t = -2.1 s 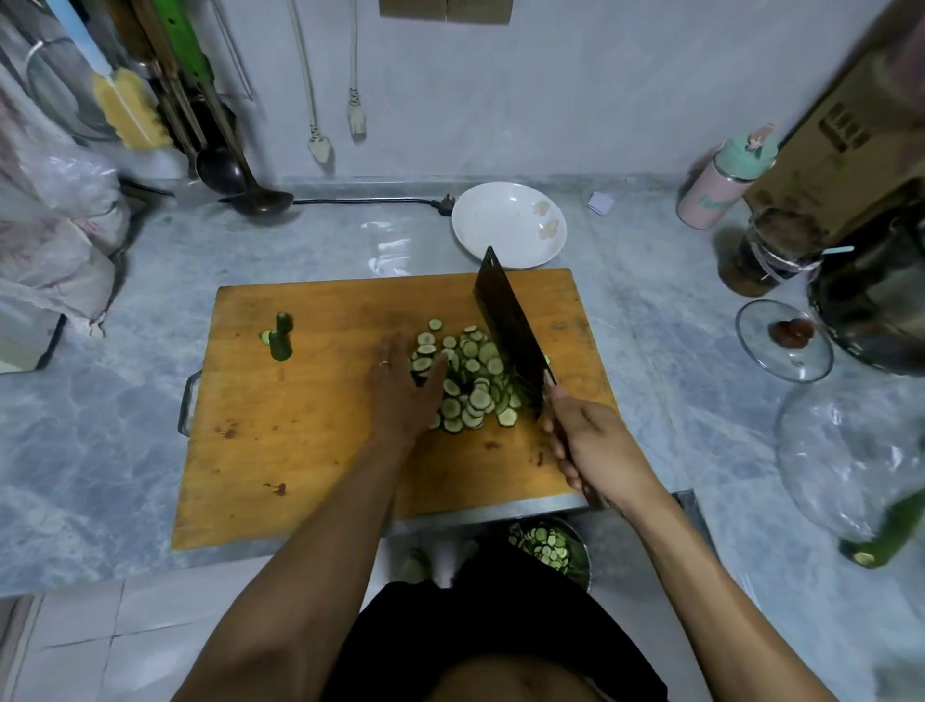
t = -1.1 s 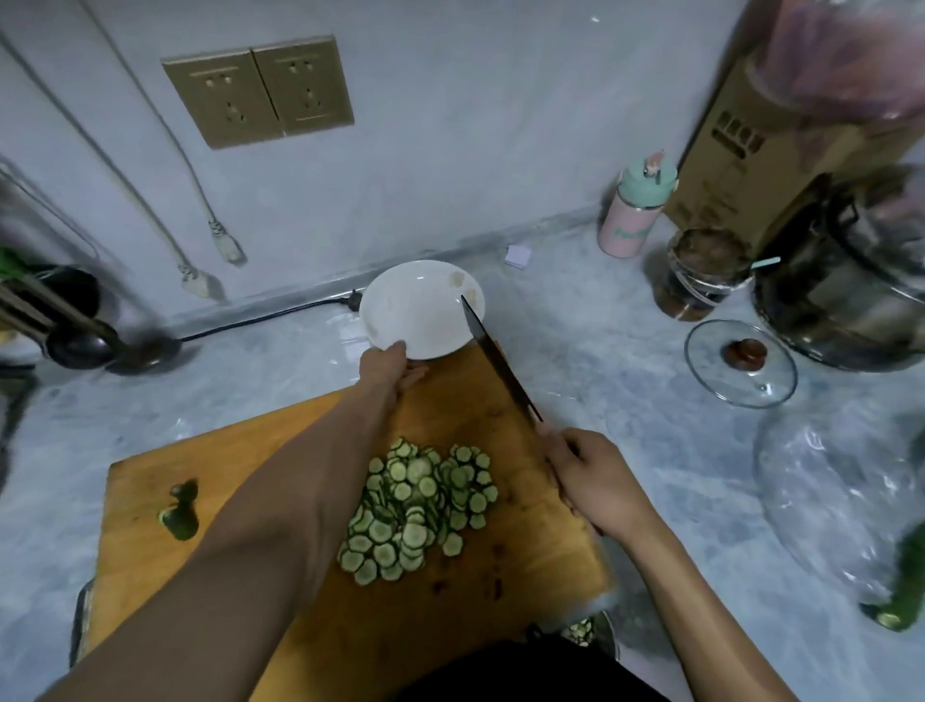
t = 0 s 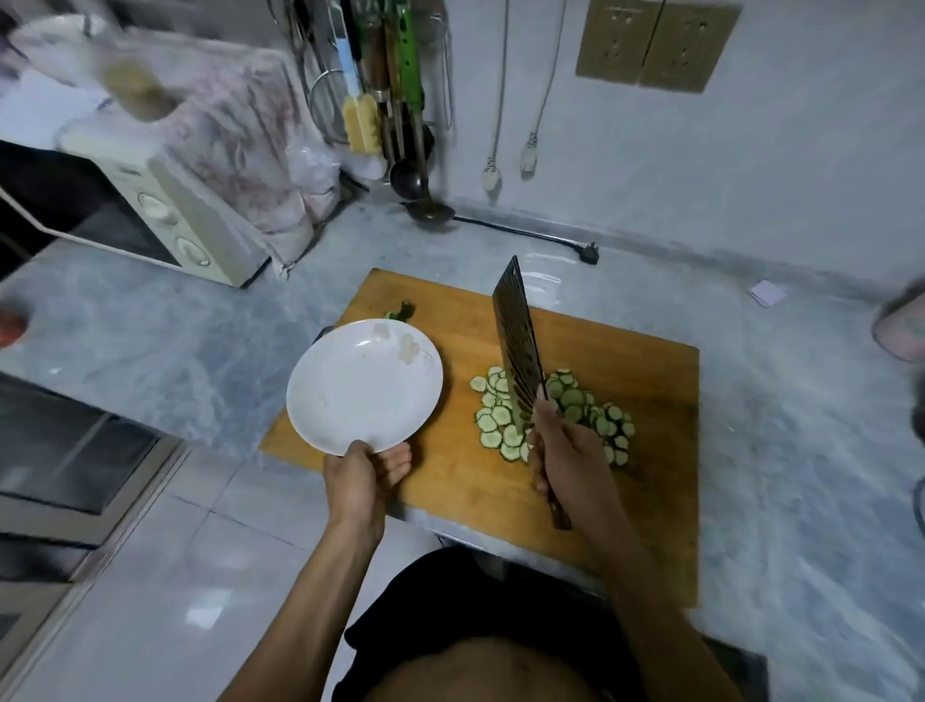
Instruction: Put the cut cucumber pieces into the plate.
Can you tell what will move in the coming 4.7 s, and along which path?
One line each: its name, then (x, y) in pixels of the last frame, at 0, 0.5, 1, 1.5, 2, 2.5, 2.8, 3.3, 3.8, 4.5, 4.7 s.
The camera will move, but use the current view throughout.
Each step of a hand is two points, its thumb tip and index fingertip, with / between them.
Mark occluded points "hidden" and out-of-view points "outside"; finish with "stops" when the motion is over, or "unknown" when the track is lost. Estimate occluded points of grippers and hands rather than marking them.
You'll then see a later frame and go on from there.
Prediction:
cleaver with black striped blade: (520, 347) (504, 374) (620, 392) (679, 446) (705, 454) (695, 458) (695, 453) (612, 441) (613, 442) (621, 424) (609, 416)
pile of cucumber slices: (555, 412) (555, 412) (555, 412) (555, 412) (555, 412) (555, 412) (555, 412) (566, 422) (551, 407) (555, 398) (548, 390)
left hand: (367, 455)/(378, 435) (377, 442)/(392, 466) (494, 397)/(506, 400) (539, 393)/(514, 368) (537, 396)/(516, 370) (545, 396)/(521, 371) (543, 397)/(523, 371) (553, 408)/(535, 377) (619, 421)/(598, 378) (618, 401)/(611, 375) (605, 391)/(598, 369)
right hand: (539, 398)/(529, 453) (519, 434)/(530, 481) (639, 449)/(619, 499) (703, 496)/(657, 526) (721, 506)/(679, 535) (704, 511)/(674, 534) (712, 509)/(708, 516) (629, 491)/(634, 513) (614, 487)/(620, 515) (623, 472)/(622, 504) (616, 465)/(612, 497)

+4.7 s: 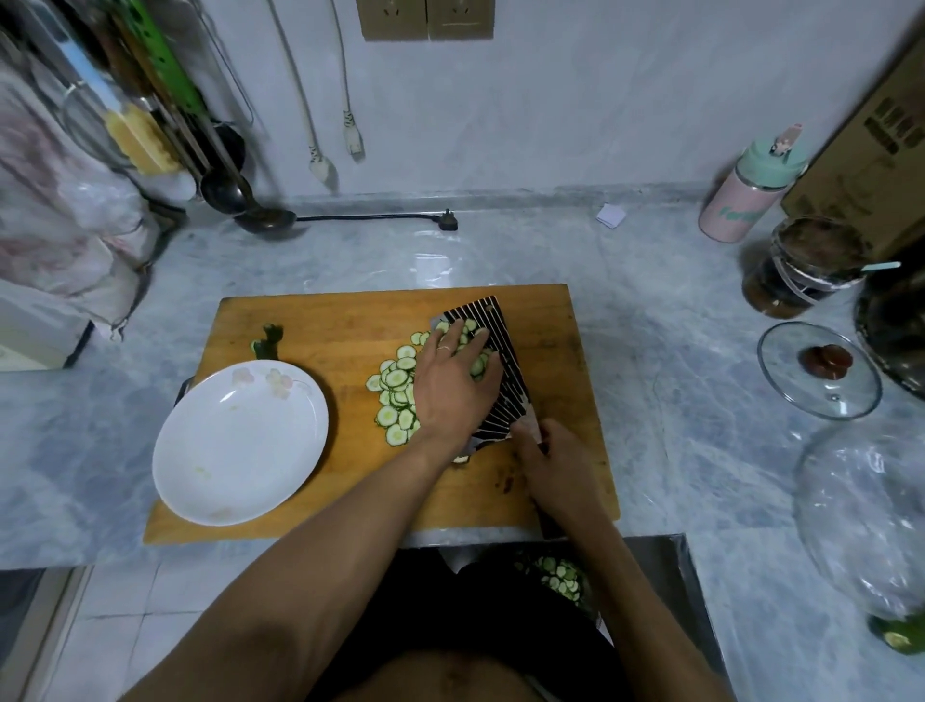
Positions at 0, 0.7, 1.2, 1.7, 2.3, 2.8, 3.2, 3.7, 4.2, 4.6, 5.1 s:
cleaver with black striped blade: (499, 376) (338, 395) (274, 416) (261, 432) (268, 426) (393, 411) (519, 442) (482, 411) (466, 404) (472, 397) (451, 389)
pile of cucumber slices: (441, 369) (323, 374) (269, 437) (235, 422) (229, 446) (229, 446) (229, 446) (229, 446) (431, 376) (439, 371) (418, 358)
left hand: (490, 354)/(480, 334) (338, 371)/(333, 352) (226, 427)/(240, 419) (235, 423)/(251, 407) (232, 470)/(248, 452) (300, 429)/(304, 408) (408, 407)/(386, 383) (426, 383)/(408, 362) (460, 387)/(436, 362) (473, 380)/(457, 365) (454, 369)/(436, 352)
right hand: (517, 421)/(523, 451) (365, 441)/(379, 468) (319, 461)/(330, 480) (310, 472)/(322, 488) (313, 469)/(327, 487) (418, 463)/(418, 495) (536, 502)/(530, 526) (499, 472)/(498, 499) (476, 454)/(481, 476) (483, 449)/(485, 476) (468, 441)/(473, 470)

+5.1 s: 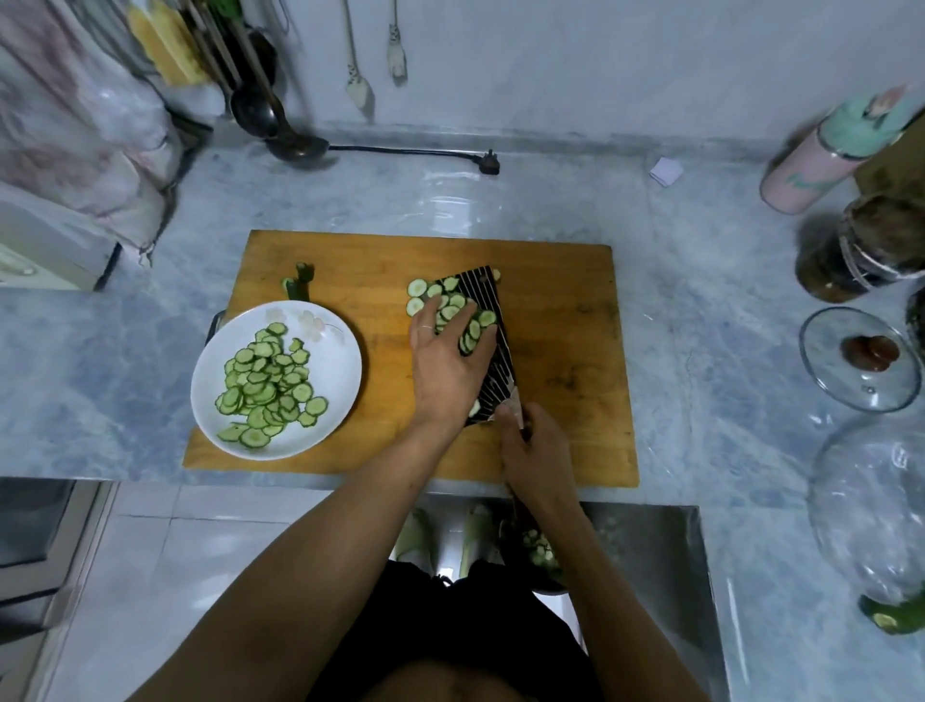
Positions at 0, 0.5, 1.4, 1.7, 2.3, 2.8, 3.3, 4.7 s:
cleaver with black striped blade: (488, 350) (349, 371) (329, 378) (322, 376) (318, 373) (314, 369) (320, 371) (541, 361)
pile of cucumber slices: (454, 314) (292, 366) (251, 376) (256, 369) (294, 386) (257, 368) (273, 379) (273, 379)
left hand: (492, 330)/(474, 309) (344, 349)/(327, 336) (336, 357)/(338, 335) (309, 373)/(315, 358) (293, 363)/(301, 335) (307, 417)/(322, 394) (294, 393)/(307, 370) (466, 388)/(411, 339)
right hand: (502, 404)/(503, 431) (379, 420)/(390, 445) (362, 409)/(373, 435) (357, 409)/(372, 434) (366, 408)/(372, 435) (354, 401)/(366, 426) (366, 406)/(383, 427) (572, 404)/(570, 434)

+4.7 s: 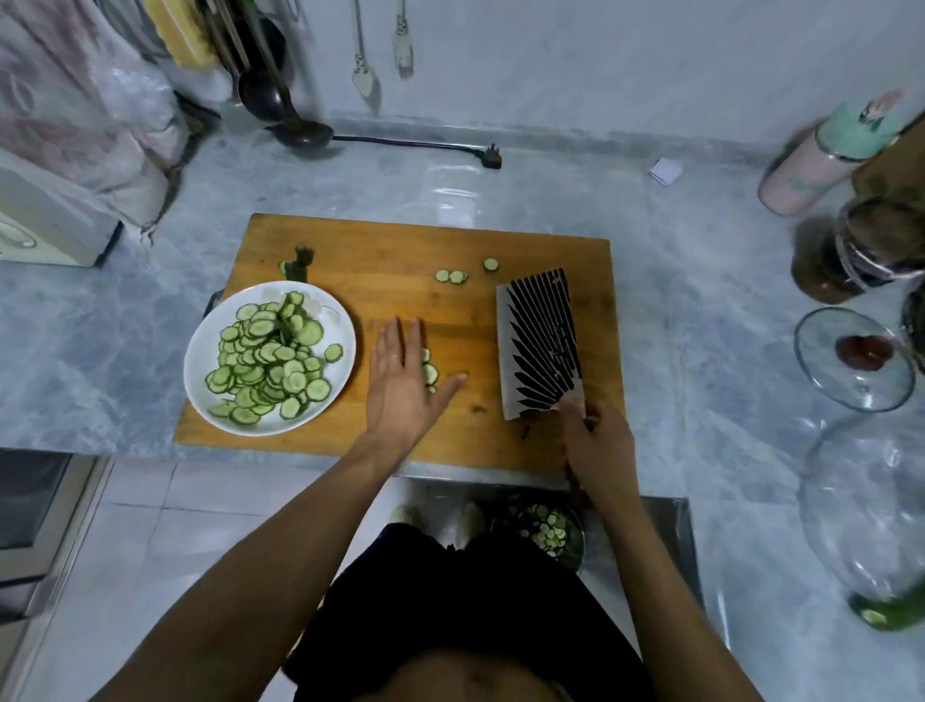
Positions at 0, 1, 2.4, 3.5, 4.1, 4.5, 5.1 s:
cleaver with black striped blade: (538, 346) (511, 294) (353, 320) (416, 316) (429, 329) (506, 302) (585, 288)
white plate: (270, 359) (270, 359) (270, 359) (270, 359) (279, 359) (388, 314) (534, 193)
pile of cucumber slices: (269, 360) (269, 360) (269, 360) (269, 360) (276, 362) (385, 316) (531, 196)
left hand: (462, 373)/(410, 322) (469, 256)/(468, 251) (292, 334)/(294, 329) (250, 403)/(230, 387) (251, 427)/(230, 401) (355, 374)/(338, 355) (504, 231)/(504, 216)
right hand: (567, 388)/(564, 420) (541, 331)/(545, 348) (406, 340)/(426, 360) (455, 347)/(467, 375) (466, 362)/(472, 388) (536, 342)/(534, 370) (608, 327)/(615, 353)

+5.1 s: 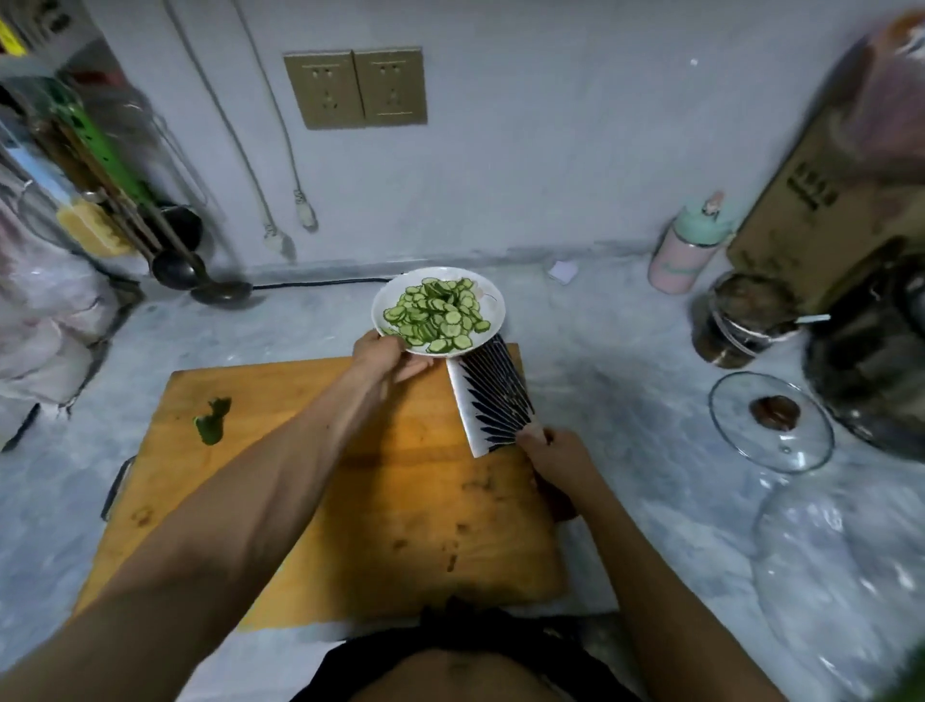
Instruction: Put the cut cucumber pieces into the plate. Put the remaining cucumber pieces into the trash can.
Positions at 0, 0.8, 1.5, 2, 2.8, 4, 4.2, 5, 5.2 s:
cleaver with black striped blade: (490, 397) (489, 390) (489, 414) (465, 421) (293, 435) (256, 428) (250, 422) (373, 404) (462, 382)
white plate: (438, 311) (470, 294) stops
pile of cucumber slices: (437, 314) (469, 296) stops
dark green cucumber end pieces: (212, 421) (212, 421) (212, 421) (212, 421) (213, 405) (160, 506) (180, 501) (253, 491) (288, 487)
left hand: (408, 353)/(409, 338) (441, 326)/(445, 315) (404, 411)/(419, 410) (342, 488)/(355, 485) (226, 399)/(204, 388) (138, 470)/(154, 472) (156, 464)/(173, 467) (241, 451)/(252, 456) (284, 445)/(290, 453)
right hand: (520, 431)/(530, 457) (519, 425)/(527, 443) (492, 475)/(510, 486) (487, 484)/(496, 493) (320, 490)/(332, 500) (272, 477)/(290, 484) (260, 475)/(275, 482) (393, 472)/(406, 472) (487, 470)/(489, 453)

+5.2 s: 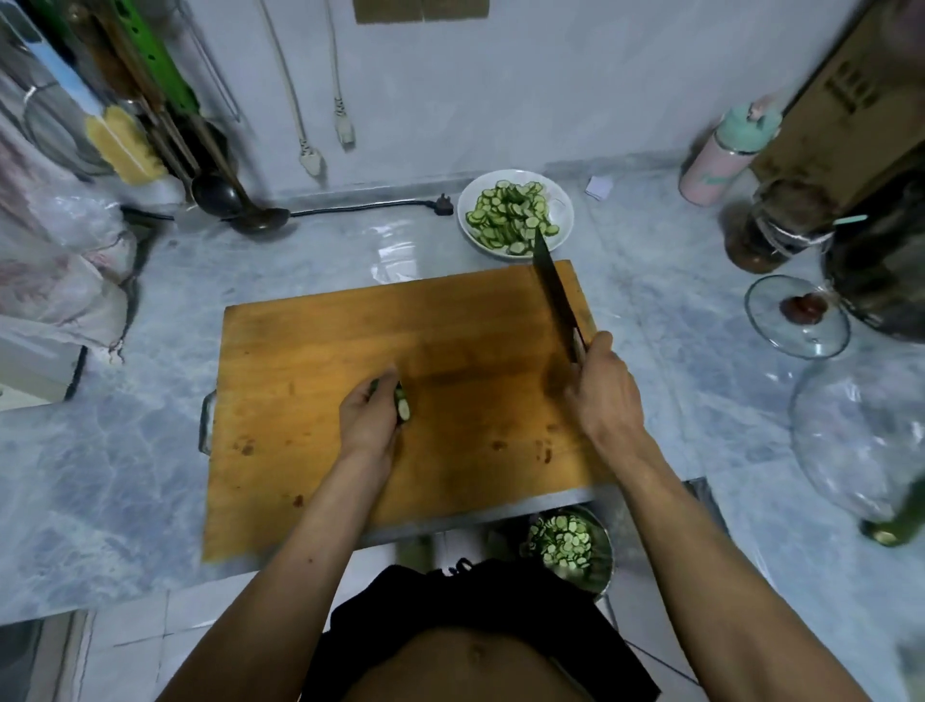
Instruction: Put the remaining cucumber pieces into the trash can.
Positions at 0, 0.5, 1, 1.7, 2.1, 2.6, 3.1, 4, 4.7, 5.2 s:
cleaver with black striped blade: (556, 294) (502, 344) (513, 346) (255, 507) (363, 424) (465, 386) (597, 387) (436, 398) (510, 365) (453, 371)
dark green cucumber end pieces: (400, 404) (415, 391) (384, 446) (220, 549) (264, 525) (343, 489) (408, 465) (353, 476) (323, 409) (373, 388)
left hand: (397, 365)/(405, 371) (409, 353)/(415, 368) (369, 412)/(380, 427) (199, 508)/(209, 536) (247, 480)/(259, 496) (337, 445)/(345, 459) (405, 423)/(413, 436) (346, 437)/(353, 452) (343, 390)/(344, 400) (384, 359)/(377, 356)
right hand: (587, 372)/(588, 357) (529, 411)/(530, 383) (542, 421)/(539, 390) (309, 525)/(336, 556) (404, 461)/(418, 485) (500, 419)/(516, 447) (610, 466)/(605, 451) (473, 468)/(472, 446) (540, 396)/(533, 424) (493, 401)/(493, 419)

